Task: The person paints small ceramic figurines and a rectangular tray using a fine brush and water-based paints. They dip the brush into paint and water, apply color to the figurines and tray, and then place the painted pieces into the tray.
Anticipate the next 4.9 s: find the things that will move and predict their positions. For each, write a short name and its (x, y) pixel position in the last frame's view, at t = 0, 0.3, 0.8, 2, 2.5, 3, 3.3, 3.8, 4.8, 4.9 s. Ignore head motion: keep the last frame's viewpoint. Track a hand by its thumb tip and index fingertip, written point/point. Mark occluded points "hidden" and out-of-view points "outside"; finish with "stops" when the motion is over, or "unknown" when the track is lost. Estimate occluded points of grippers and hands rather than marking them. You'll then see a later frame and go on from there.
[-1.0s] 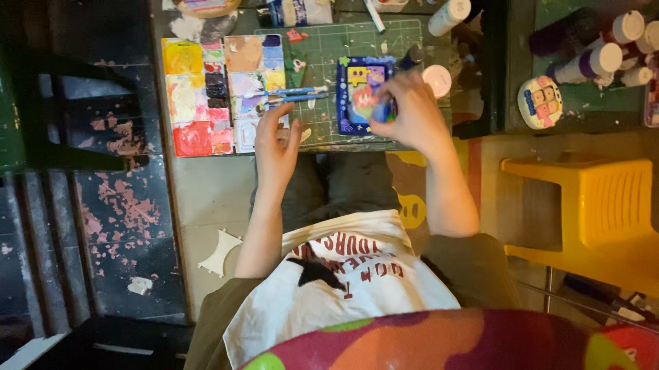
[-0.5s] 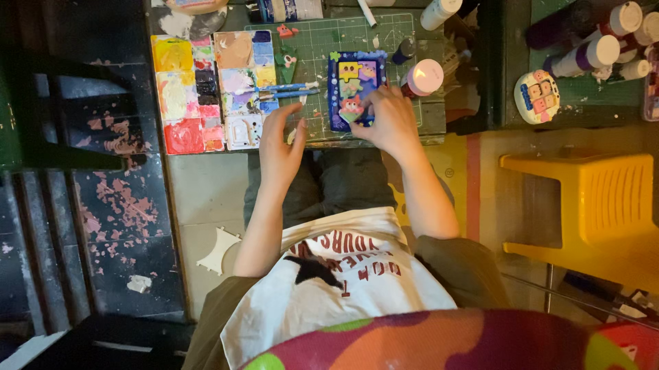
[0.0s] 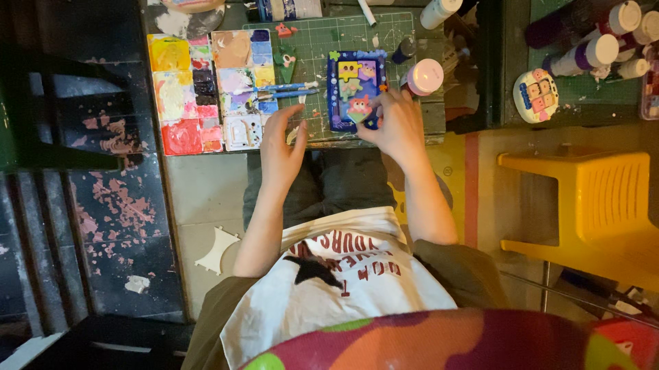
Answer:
small red figurine: (285, 30) (285, 30) (285, 30) (285, 30) (285, 30) (289, 27) (291, 25) (378, 110) (375, 107) (374, 107)
left hand: (303, 123)/(299, 107) (305, 124)/(301, 108) (305, 125)/(301, 109) (308, 127)/(304, 112) (293, 117)/(286, 100) (270, 109)/(264, 94) (272, 110)/(265, 95) (316, 122)/(311, 105) (326, 124)/(321, 107) (325, 124)/(321, 107)
right hand: (360, 128)/(373, 111) (352, 121)/(370, 110) (349, 121)/(364, 116) (372, 107)/(366, 94) (345, 81)/(342, 68) (298, 37)/(300, 28) (300, 34)/(302, 26) (382, 119)/(385, 107) (370, 119)/(374, 111) (371, 119)/(375, 111)

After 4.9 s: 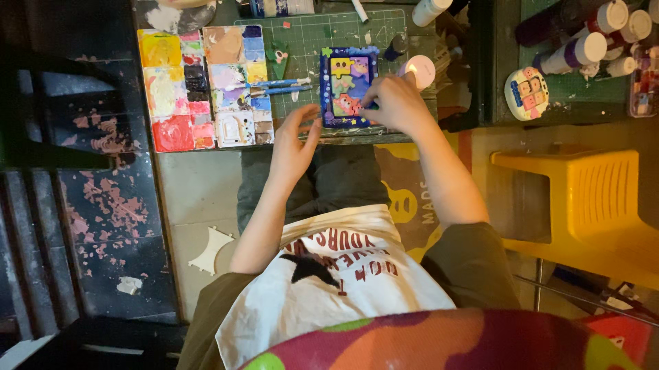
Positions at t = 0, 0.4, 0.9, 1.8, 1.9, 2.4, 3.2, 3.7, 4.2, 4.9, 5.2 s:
dark green figurine: (279, 62) (279, 62) (279, 62) (282, 55) (281, 55) (299, 37) (361, 88) stops
left hand: (318, 122)/(313, 105) (320, 125)/(317, 108) (320, 126)/(317, 107) (298, 123)/(294, 105) (294, 123)/(290, 105) (293, 125)/(290, 107) (308, 129)/(306, 109) (313, 129)/(310, 110) (311, 129)/(308, 110) (340, 123)/(333, 97) (341, 124)/(335, 99)
right hand: (364, 117)/(368, 110) (361, 119)/(367, 109) (357, 117)/(365, 110) (283, 71)/(291, 23) (284, 74)/(292, 27) (302, 57)/(305, 14) (362, 106)/(364, 74) (360, 106)/(362, 76) (362, 102)/(367, 75) (366, 113)/(370, 78) (365, 108)/(369, 81)

